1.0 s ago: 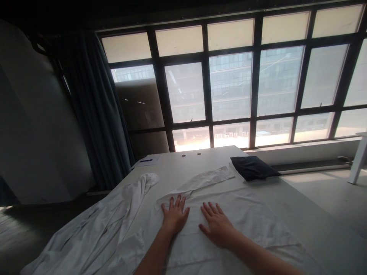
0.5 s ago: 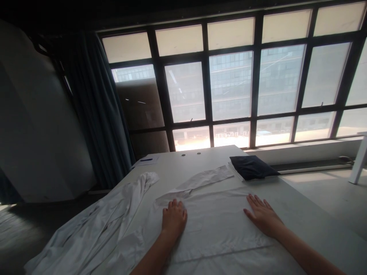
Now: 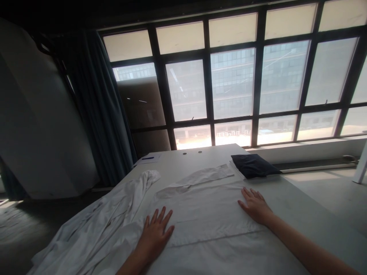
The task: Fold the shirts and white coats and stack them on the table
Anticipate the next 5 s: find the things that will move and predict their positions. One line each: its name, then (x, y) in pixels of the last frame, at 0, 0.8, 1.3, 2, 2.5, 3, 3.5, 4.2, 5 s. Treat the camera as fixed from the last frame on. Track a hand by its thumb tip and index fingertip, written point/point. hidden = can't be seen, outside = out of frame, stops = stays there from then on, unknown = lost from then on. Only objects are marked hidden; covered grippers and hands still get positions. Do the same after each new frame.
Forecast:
white long-sleeved shirt: (205, 218) (200, 213) (200, 212) (203, 211) (202, 205) (201, 202) stops
right hand: (240, 201)/(242, 191) (211, 192)/(212, 190) (204, 214)/(205, 200) (255, 217)/(251, 205) (239, 210)/(239, 198) (238, 202)/(237, 193) (217, 220)/(217, 204) (243, 211)/(237, 201) (174, 239)/(175, 215)

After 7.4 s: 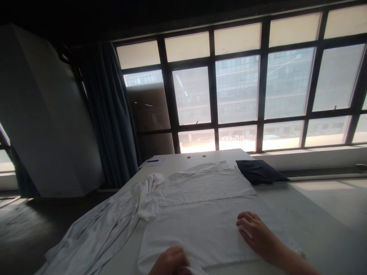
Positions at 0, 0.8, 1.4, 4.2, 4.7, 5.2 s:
white long-sleeved shirt: (206, 207) (206, 208) (207, 209) (204, 216) stops
left hand: (190, 263)/(187, 265) (188, 226)/(187, 231) (181, 236)/(182, 232) unknown
right hand: (240, 230)/(236, 228) outside (247, 188)/(241, 191) (230, 188)/(226, 181) (231, 187)/(226, 181) (230, 192)/(229, 185)

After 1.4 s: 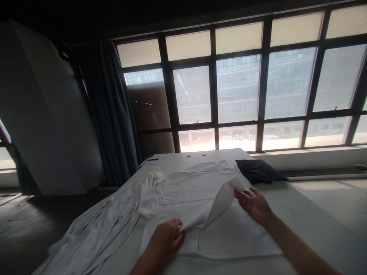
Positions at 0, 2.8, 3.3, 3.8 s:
white long-sleeved shirt: (206, 207) (204, 214) stops
right hand: (247, 187)/(241, 189) (230, 187)/(226, 180) (231, 186)/(226, 180) (230, 191)/(228, 184)

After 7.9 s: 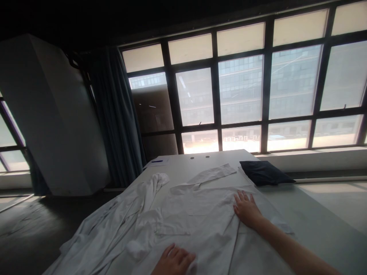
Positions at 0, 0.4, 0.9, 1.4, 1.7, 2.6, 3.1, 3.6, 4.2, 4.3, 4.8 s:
white long-sleeved shirt: (209, 225) (211, 225) (211, 226) (211, 227) (212, 229) (213, 236) stops
left hand: outside/(197, 259) outside/(211, 235) (232, 256)/(229, 226) (232, 261)/(228, 228) (216, 263)/(222, 242) unknown
right hand: (233, 206)/(233, 195) (216, 221)/(215, 204) (223, 205)/(226, 194) (225, 208)/(227, 195) (227, 212)/(229, 199) (234, 232)/(232, 215) (211, 212)/(211, 214) (212, 214)/(212, 216) (213, 209)/(213, 212) (214, 207)/(214, 211) (216, 208)/(213, 204)

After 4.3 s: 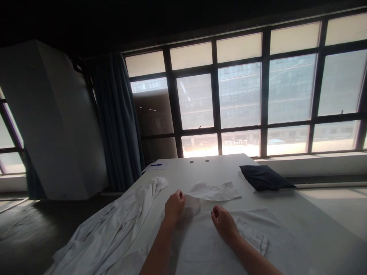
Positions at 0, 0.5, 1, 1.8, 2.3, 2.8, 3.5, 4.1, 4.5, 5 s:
white long-sleeved shirt: (216, 244) (216, 243) (216, 243) (215, 243) (216, 245) (216, 246) (215, 246) (213, 237) (213, 235) (214, 232)
left hand: (182, 195)/(183, 198) (193, 208)/(193, 197) (193, 206)/(196, 204) (192, 209)/(189, 208) unknown
right hand: (214, 212)/(214, 216) (216, 214)/(213, 209) (218, 212)/(217, 200) (237, 188)/(236, 185) (234, 202)/(233, 200) (205, 224)/(201, 212) (206, 230)/(200, 218) (201, 213)/(197, 203) (204, 221)/(200, 214) (222, 252)/(216, 226)

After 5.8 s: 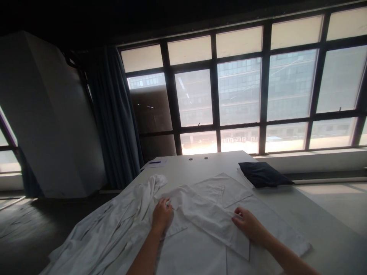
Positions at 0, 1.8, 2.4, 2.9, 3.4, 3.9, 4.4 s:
white long-sleeved shirt: (213, 227) (223, 246) (219, 246) (219, 248) stops
left hand: (168, 205)/(169, 199) (188, 243)/(186, 223) (170, 210)/(171, 211) (172, 210)/(174, 215) (175, 213)/(174, 218) (174, 214)/(174, 214) (173, 210)/(170, 219)

